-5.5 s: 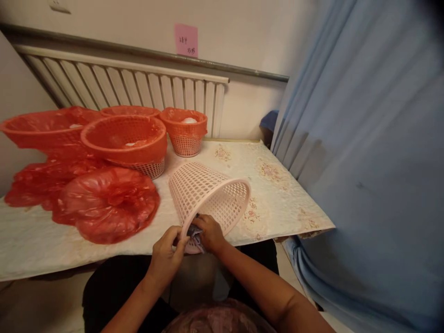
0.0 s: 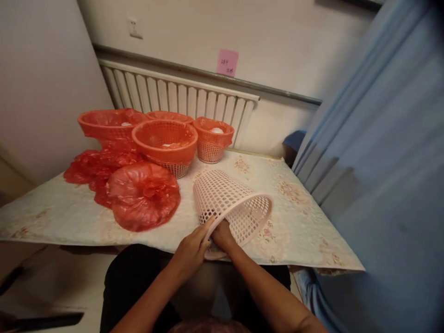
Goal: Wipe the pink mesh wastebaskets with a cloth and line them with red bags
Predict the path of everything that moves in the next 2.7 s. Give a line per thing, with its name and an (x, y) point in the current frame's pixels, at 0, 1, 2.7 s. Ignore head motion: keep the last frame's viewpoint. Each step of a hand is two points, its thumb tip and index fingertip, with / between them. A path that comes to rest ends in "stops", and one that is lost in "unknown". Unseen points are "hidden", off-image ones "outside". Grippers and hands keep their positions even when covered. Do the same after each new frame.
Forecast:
pink mesh wastebasket: (231, 209) (234, 215) (223, 214)
grey cloth: hidden (239, 199) (254, 200)
left hand: (207, 240)/(214, 217) (217, 227)/(221, 223) (195, 230)/(193, 211)

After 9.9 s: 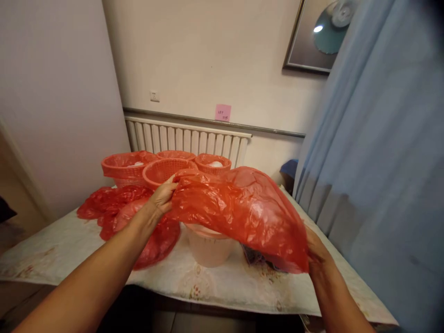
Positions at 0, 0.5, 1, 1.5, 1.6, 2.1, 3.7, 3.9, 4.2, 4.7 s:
pink mesh wastebasket: (210, 242) (210, 242) (210, 242) (210, 242) (210, 242) (210, 242) (211, 238) (213, 245) (213, 241) (214, 234)
red plastic bag: (239, 213) (240, 262) (251, 250) (237, 247) (236, 247) (249, 246) (217, 211) (222, 219) (221, 234) (219, 233)
left hand: (189, 186)/(190, 174) (209, 198)/(211, 185) (206, 196)/(205, 191) (204, 194)/(202, 191) (204, 194)/(202, 191) (201, 190)/(200, 189) unknown

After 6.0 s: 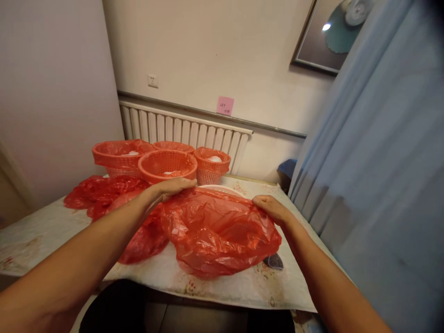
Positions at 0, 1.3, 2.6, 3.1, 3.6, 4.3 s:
red plastic bag: (219, 231) hidden (219, 214) stops

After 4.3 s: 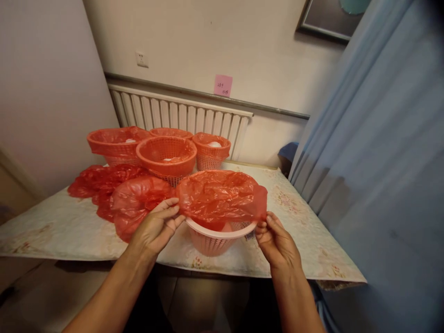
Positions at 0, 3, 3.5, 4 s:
pink mesh wastebasket: (216, 226) (197, 222) (192, 224) (197, 213)
red plastic bag: (222, 197) (212, 215) (210, 217) (209, 209)
right hand: (264, 217)/(268, 213) (220, 258)/(224, 263) (218, 258)/(222, 265) (214, 245)/(222, 248)

